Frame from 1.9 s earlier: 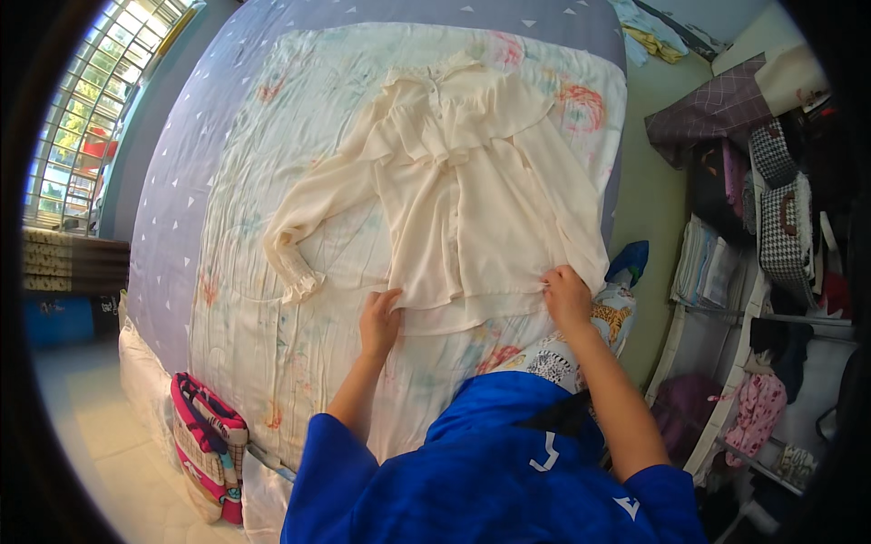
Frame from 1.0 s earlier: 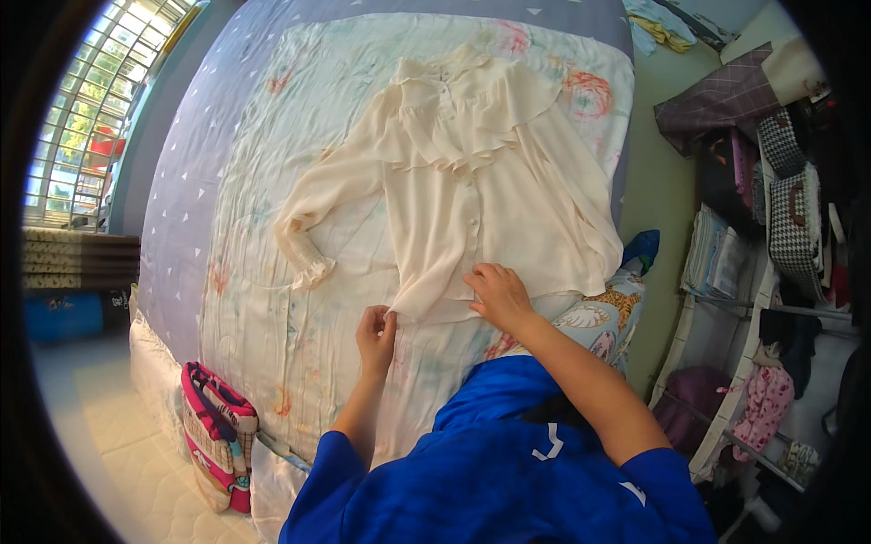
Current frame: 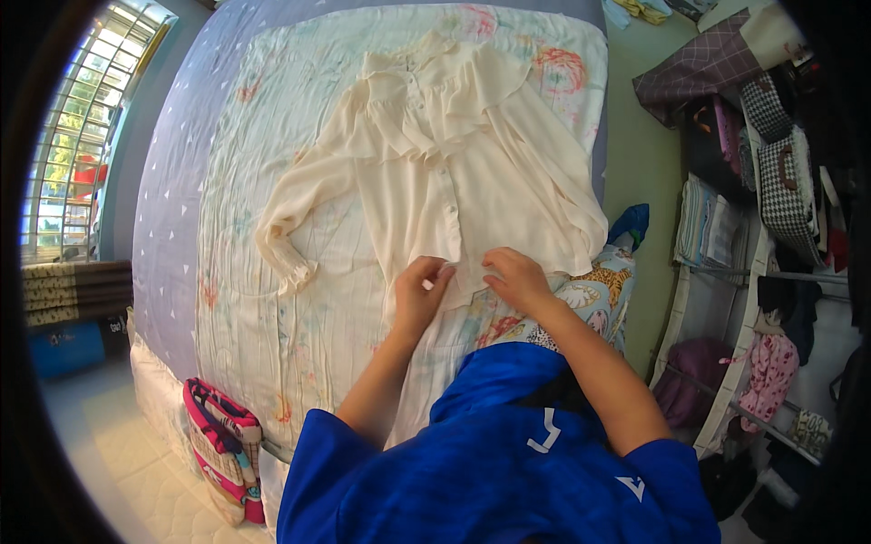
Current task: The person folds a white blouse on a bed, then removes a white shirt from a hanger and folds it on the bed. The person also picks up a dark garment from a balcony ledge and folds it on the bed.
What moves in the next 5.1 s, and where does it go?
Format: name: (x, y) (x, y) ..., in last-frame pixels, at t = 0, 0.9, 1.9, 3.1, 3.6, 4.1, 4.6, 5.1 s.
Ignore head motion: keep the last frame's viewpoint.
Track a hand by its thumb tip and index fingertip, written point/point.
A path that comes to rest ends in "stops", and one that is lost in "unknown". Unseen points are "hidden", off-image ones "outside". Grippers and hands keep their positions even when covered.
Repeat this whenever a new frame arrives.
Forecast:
cream ruffled blouse: (449, 174) (448, 180) (457, 186) (445, 162) (460, 175) (460, 167) (477, 155) (474, 157)
left hand: (450, 271)/(446, 268) (371, 315)/(369, 307) (384, 318)/(379, 323) (332, 25)/(336, 17) (378, 175)/(361, 163) (483, 146)/(473, 119) (508, 137)/(496, 103) (519, 188)/(525, 182)
right hand: (490, 276)/(491, 265) (488, 285)/(484, 276) (608, 265)/(616, 260) (564, 271)/(566, 264) (594, 232)/(597, 223) (630, 212)/(629, 210) (708, 121)/(705, 114) (570, 212)/(566, 211)

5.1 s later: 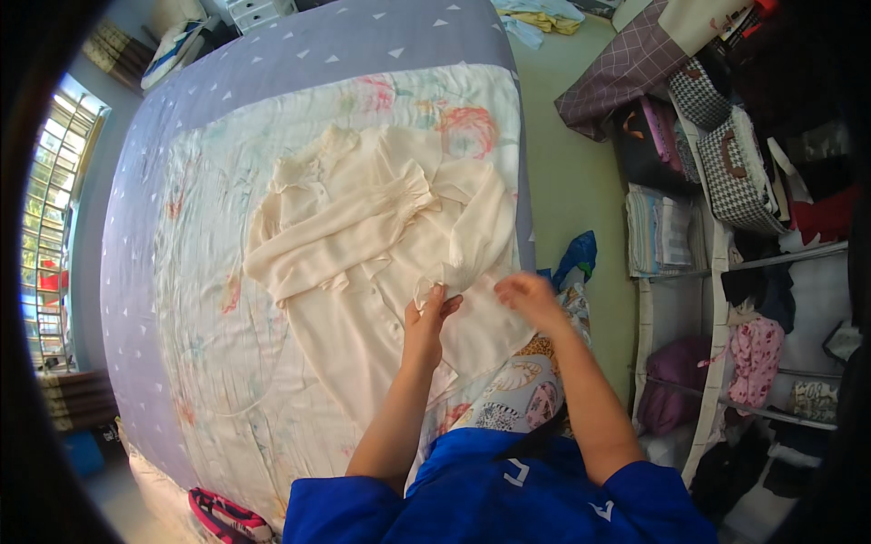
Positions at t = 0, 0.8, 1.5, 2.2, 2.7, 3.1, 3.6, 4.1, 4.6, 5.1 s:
cream ruffled blouse: (388, 265) (372, 274) (371, 265) (374, 242) (434, 275) (495, 293) (409, 249) (313, 240) (384, 292) (395, 313)
left hand: (438, 288)/(445, 275) (280, 291)/(278, 293) (274, 274)/(269, 271) (398, 229)/(391, 218) (371, 238)/(404, 237) (366, 264)/(441, 229) (218, 123)/(225, 72) (155, 347)/(123, 294) (379, 413)/(380, 398) (332, 416)/(342, 398)
right hand: (500, 290)/(496, 288) (474, 278)/(472, 272) (458, 196)/(468, 186) (378, 202)/(380, 200) (456, 234)/(451, 204) (583, 329)/(575, 225) (519, 211)/(506, 173) (454, 198)/(449, 161) (456, 337)/(438, 321) (470, 363)/(460, 348)

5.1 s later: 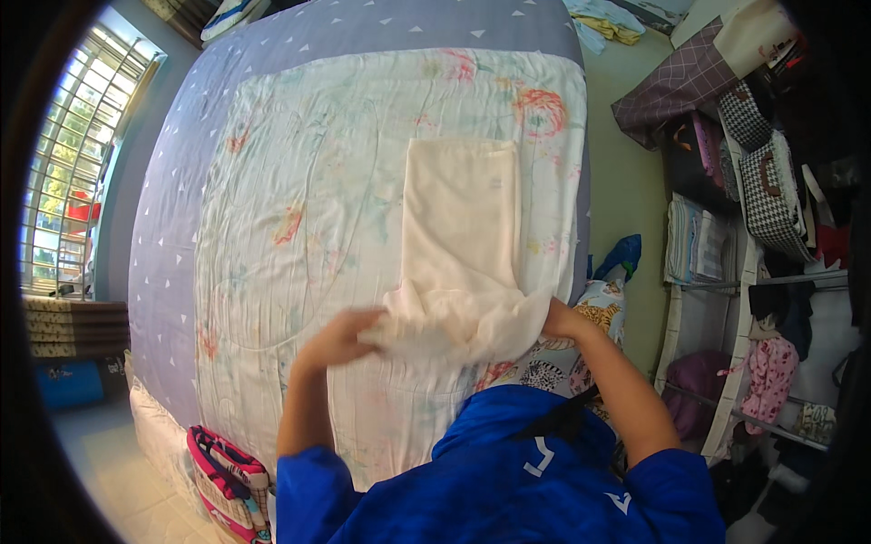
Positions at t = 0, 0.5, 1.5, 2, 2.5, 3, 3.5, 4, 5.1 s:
cream ruffled blouse: (460, 258) (463, 234) (449, 241) (448, 234) (338, 267) hidden hidden hidden hidden
left hand: (379, 350)/(394, 332) (439, 328)/(450, 281) (392, 298)/(394, 297) (427, 246)/(432, 243) (261, 320)/(244, 313) (333, 317)/(312, 306) (468, 273)/(458, 264) (455, 299)/(454, 290) (572, 87)/(570, 92)
right hand: (519, 322)/(510, 307) (514, 324)/(517, 285) (482, 258)/(490, 217) (499, 286)/(507, 256) (530, 310)/(534, 293) (531, 312)/(534, 299) (521, 329)/(521, 317) (556, 315)/(550, 315) (725, 177)/(719, 185)

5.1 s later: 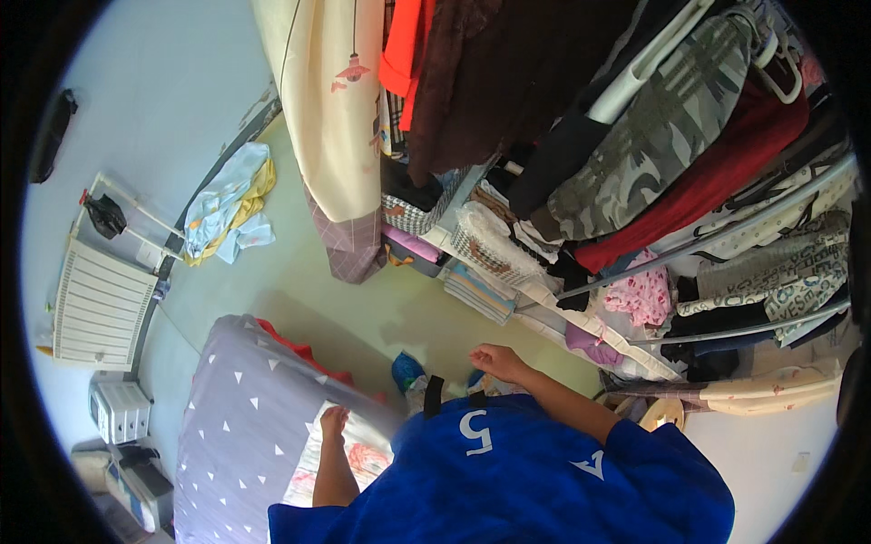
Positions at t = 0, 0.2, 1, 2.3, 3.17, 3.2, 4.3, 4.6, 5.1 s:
bright red garment: (404, 54) (404, 54) outside outside outside stops
dark brown jacket: (510, 75) (510, 75) (510, 75) (657, 60) outside stops
left hand: (341, 407)/(342, 406) (356, 376)/(359, 378) outside outside outside outside outside outside outside
right hand: (471, 366)/(472, 359) (476, 365)/(478, 356) (467, 209)/(462, 195) (530, 88)/(532, 69) (520, 44)/(519, 19) (519, 46)/(517, 21) outside outside outside

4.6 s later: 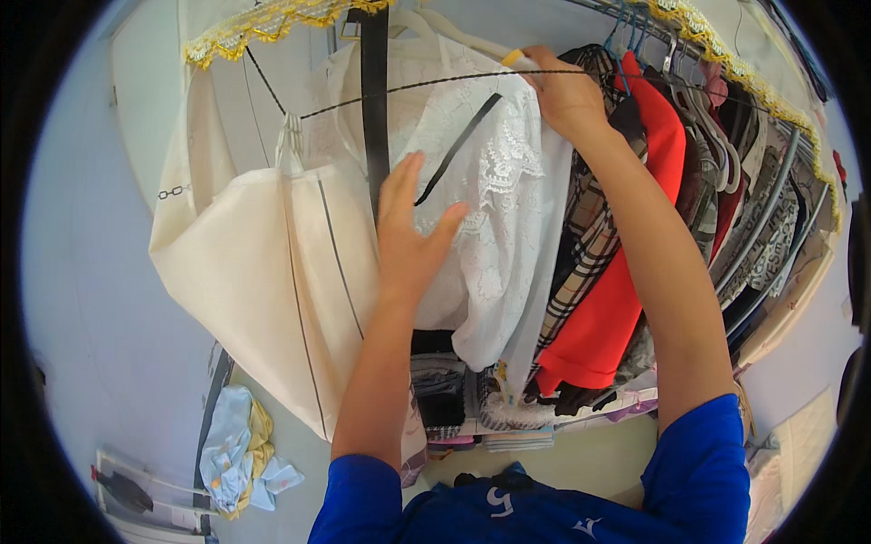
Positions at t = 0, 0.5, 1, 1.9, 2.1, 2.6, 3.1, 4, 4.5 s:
white lace shirt with black-trimmed collar: (470, 204) (476, 198) (476, 207) (435, 256) (450, 275) (443, 263) (459, 263) (541, 401) outside
white satin top with yellow collar: (547, 218) (582, 175) (559, 250) stops
white plastic hanger: (408, 27) (408, 27) (420, 32) (452, 42) (412, 67) (395, 5) (395, 5) (395, 5) hidden
left hand: (458, 206)/(420, 156) (456, 115)/(417, 91) (496, 65)/(471, 72) (421, 165)/(437, 127) (407, 206)/(426, 175) (444, 233)/(440, 213) (482, 252)/(455, 249) (501, 348)/(478, 312) outside
right hand: (523, 76)/(530, 56) (617, 77)/(622, 62) (497, 112)/(488, 102) (457, 101)/(455, 86) (409, 84)/(420, 69) (419, 136)/(435, 111) (431, 73)/(431, 71) (530, 320)/(519, 332) (615, 504)/(569, 480)

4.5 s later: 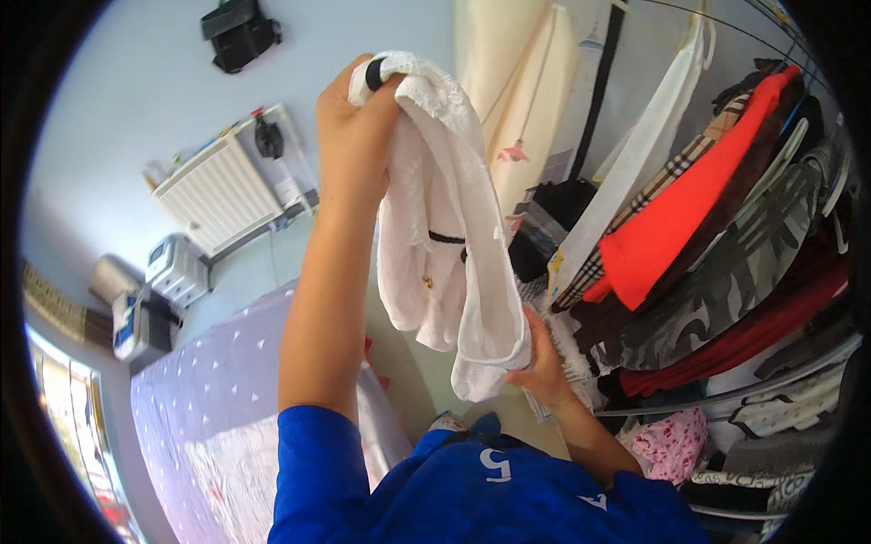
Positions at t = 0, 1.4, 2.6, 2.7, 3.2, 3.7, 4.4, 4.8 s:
white lace shirt with black-trimmed collar: (442, 231) (454, 518) outside outside outside outside (307, 490) (306, 495)
left hand: (401, 78)/(407, 80) (397, 536)/(391, 530) outside outside outside outside (316, 538)/(305, 530) (316, 540)/(302, 532)
right hand: (503, 371)/(515, 310) (601, 447)/(605, 426) outside outside outside outside (381, 519)/(372, 505) (380, 512)/(372, 509)

